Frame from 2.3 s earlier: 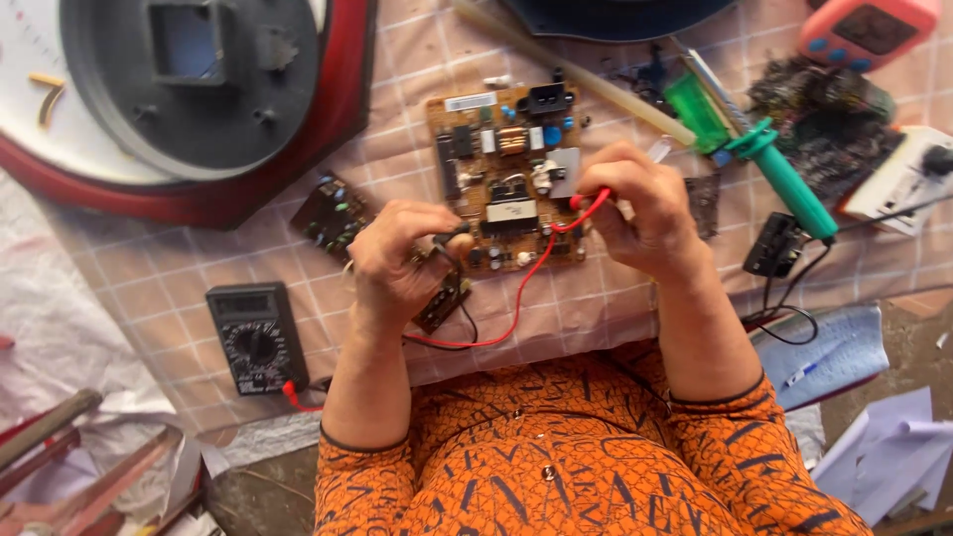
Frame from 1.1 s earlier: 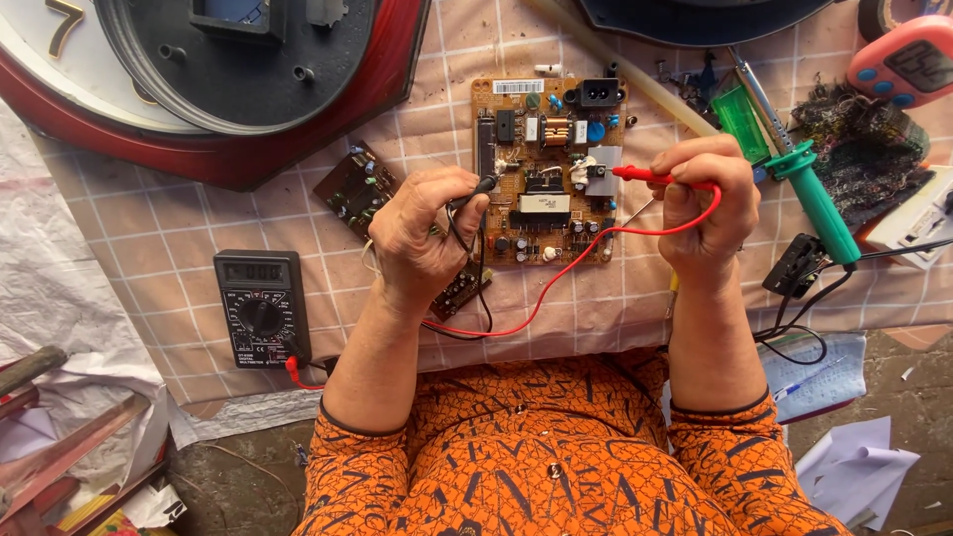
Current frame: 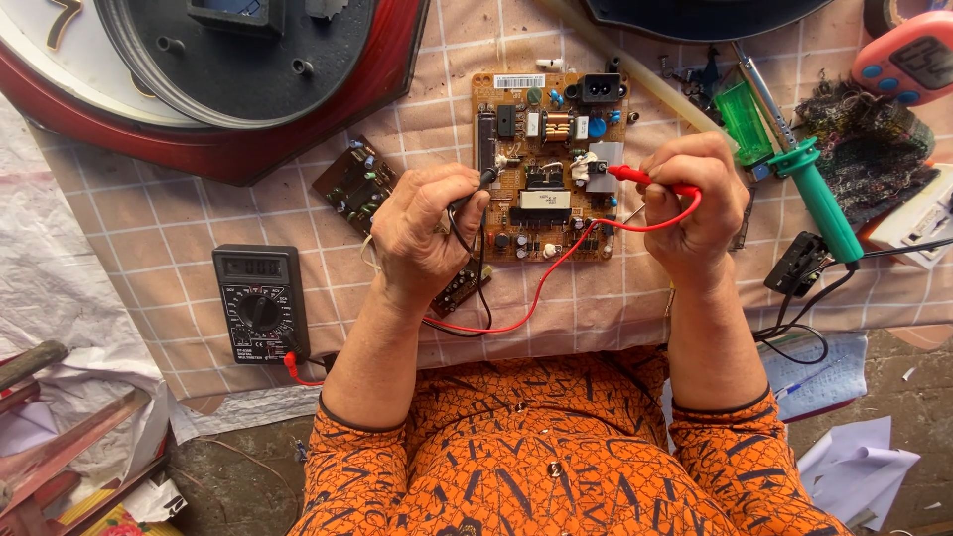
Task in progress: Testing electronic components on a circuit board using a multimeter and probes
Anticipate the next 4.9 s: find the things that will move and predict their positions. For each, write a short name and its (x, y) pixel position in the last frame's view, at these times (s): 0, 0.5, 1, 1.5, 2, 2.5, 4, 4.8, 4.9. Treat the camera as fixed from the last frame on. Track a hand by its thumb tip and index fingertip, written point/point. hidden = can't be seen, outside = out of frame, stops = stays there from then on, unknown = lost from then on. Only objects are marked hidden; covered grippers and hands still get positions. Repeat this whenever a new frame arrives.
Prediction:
red multimeter probe: (634, 176) (637, 175) (633, 153) (611, 150) (609, 150) (644, 136) (660, 114) stops
black multimeter probe: (482, 182) (483, 181) (479, 167) (480, 161) (483, 161) (483, 163) (460, 162) (477, 169) (478, 169)
left hand: (489, 192)/(476, 185) (488, 190)/(478, 184) (477, 180)/(470, 177) (475, 175)/(470, 168) (480, 180)/(480, 173) (481, 178)/(479, 172) (465, 174)/(456, 171) (482, 180)/(476, 175) (483, 180)/(476, 174)
right hand: (653, 190)/(655, 179) (659, 185)/(662, 173) (666, 181)/(660, 167) (633, 171)/(629, 159) (633, 174)/(631, 162) (678, 144)/(678, 143) (698, 124)/(690, 129) stops

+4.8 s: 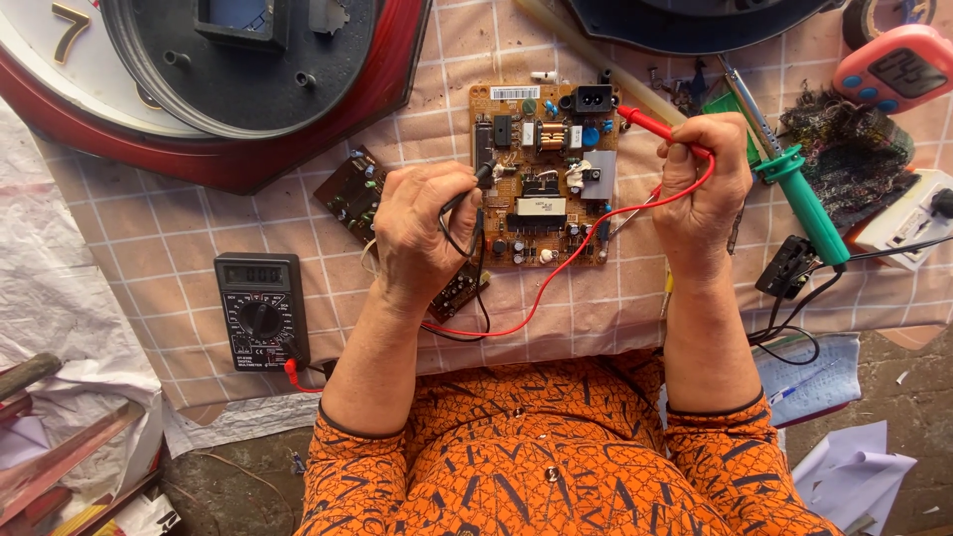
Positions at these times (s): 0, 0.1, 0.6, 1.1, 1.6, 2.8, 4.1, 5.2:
red multimeter probe: (651, 125) (651, 125) (673, 138) (669, 145) (666, 136) (650, 150) (645, 154) (652, 174)
right hand: (684, 133)/(678, 140) (686, 132)/(679, 139) (706, 143)/(696, 150) (707, 146)/(697, 151) (702, 136)/(690, 140) (684, 152)/(673, 160) (673, 153)/(668, 162) (694, 162)/(688, 172)

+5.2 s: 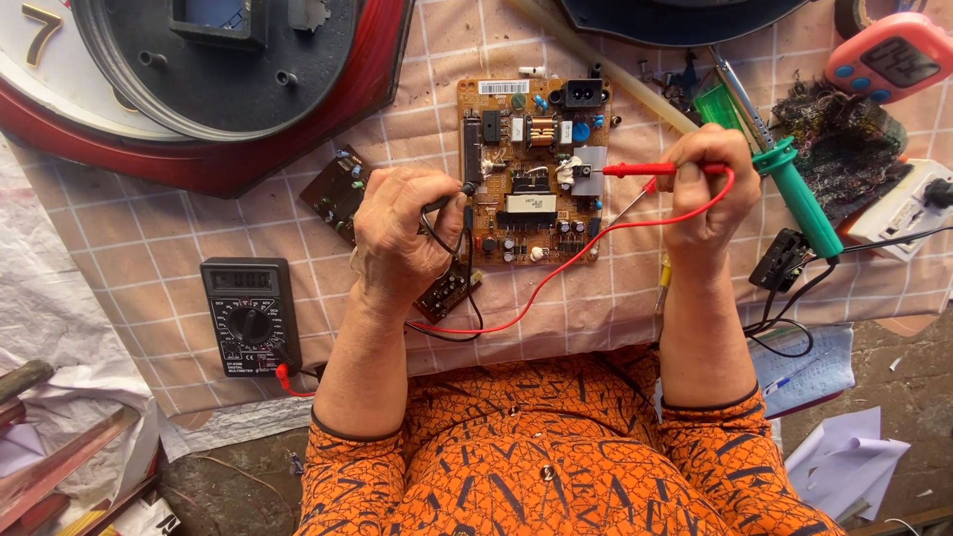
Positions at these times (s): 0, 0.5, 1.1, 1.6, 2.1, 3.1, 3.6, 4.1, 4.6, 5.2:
red multimeter probe: (643, 170) (642, 181) (627, 172) (655, 238) (593, 263) (383, 283) (266, 238) (294, 182) stops
black multimeter probe: (460, 191) (453, 202) (465, 213) (449, 306) (354, 405) (201, 326) (133, 292) (129, 263) stops
black digital multimeter: (252, 317) (252, 317) (252, 317) (252, 317) (252, 317) (232, 332) (235, 332) (241, 326) (231, 296) (224, 296)
left hand: (462, 190)/(456, 191) (457, 199)/(449, 200) (483, 209)/(474, 206) (444, 306)/(437, 301) (359, 418)/(356, 411) (176, 374)/(182, 348) (142, 326)/(157, 303) (219, 357)/(146, 303) (213, 322)/(126, 282) (217, 312)/(164, 284)
right hand: (685, 157)/(680, 167) (677, 161)/(673, 178) (661, 162)/(657, 173) (707, 275)/(702, 282) (612, 314)/(608, 320) (373, 360)/(345, 372) (255, 299)/(216, 303) (280, 369)/(257, 373) (277, 339)/(223, 346) (238, 300)/(206, 295)

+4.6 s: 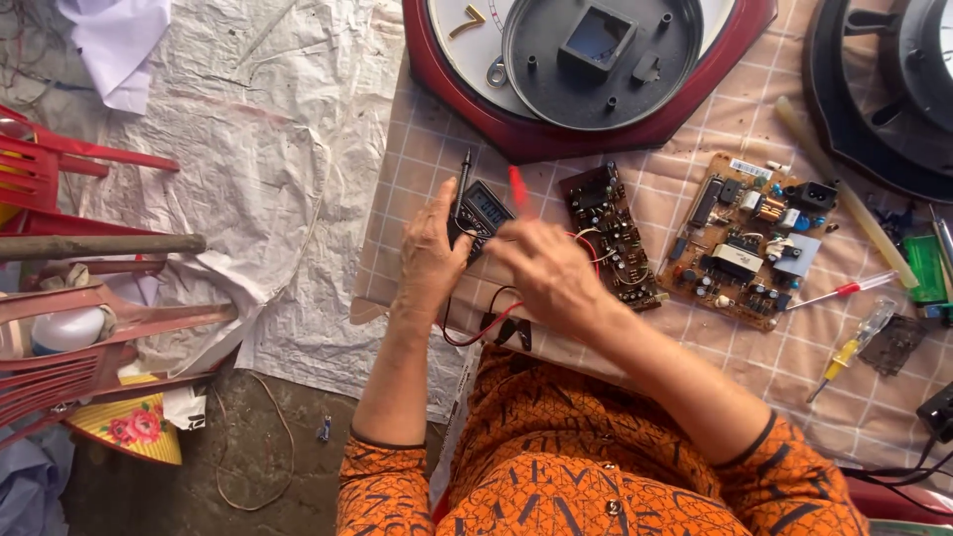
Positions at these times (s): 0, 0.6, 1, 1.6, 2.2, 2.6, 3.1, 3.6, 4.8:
red multimeter probe: (518, 191) (518, 191) (518, 191) (518, 191) (518, 191) (622, 170) (496, 165) (493, 177) (493, 177)
black digital multimeter: (476, 226) (473, 224) (474, 222) (445, 207) stops
narrow dark brown circuit board: (612, 240) (612, 240) (612, 240) (612, 240) (612, 240) (618, 247) (603, 237) (634, 290) (711, 287)
left hand: (469, 234)/(452, 177) (474, 229)/(465, 191) (471, 228)/(461, 184) (499, 233)/(519, 199) (656, 326)/(643, 303) (627, 205)/(615, 198) (482, 203)/(457, 169) (599, 241)/(581, 211) (620, 259)/(637, 255)
right hand: (517, 262)/(488, 246) (497, 226)/(482, 212) (503, 319)/(476, 279) (877, 432)/(847, 423) (738, 339)/(729, 327) (660, 305)/(653, 296) (633, 299)/(621, 292) (693, 354)/(670, 360) (783, 326)/(774, 300)

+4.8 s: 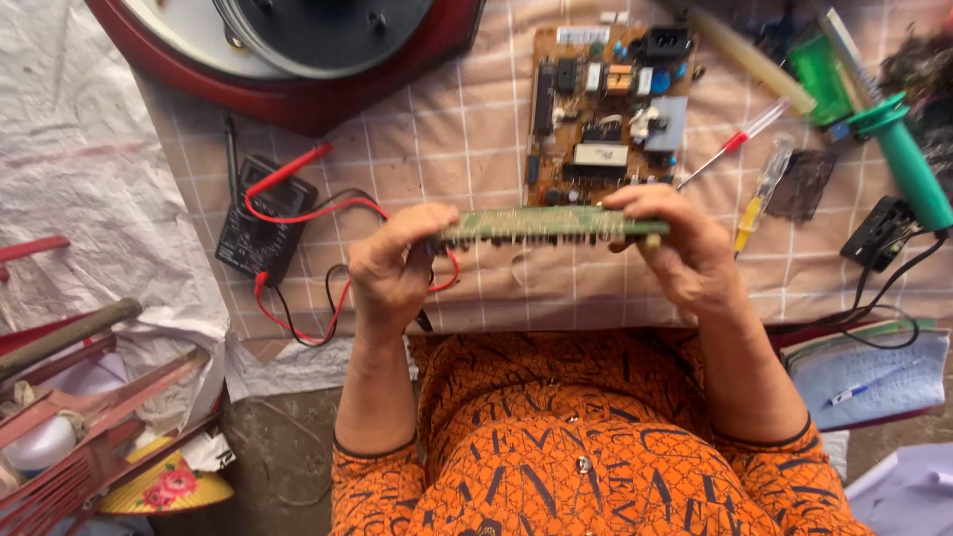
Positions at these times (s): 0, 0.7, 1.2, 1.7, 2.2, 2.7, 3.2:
narrow dark brown circuit board: (548, 228) (449, 204) (428, 207) (428, 207) (431, 199) (416, 213) (416, 213)
short white wire: hidden (515, 269) (516, 285) (494, 313) (451, 243) (437, 255) (453, 249)
left hand: (439, 232)/(450, 224) (369, 224)/(356, 193) (327, 232)/(307, 201) (484, 319)/(492, 305) (454, 268)/(457, 262) (440, 271)/(454, 266) (454, 269)/(451, 260)
right hand: (641, 241)/(626, 212) (519, 291)/(523, 286) (524, 308)/(525, 302) (506, 308)/(498, 300) (516, 215)/(503, 191) (500, 268)/(490, 264) (470, 275)/(465, 269)

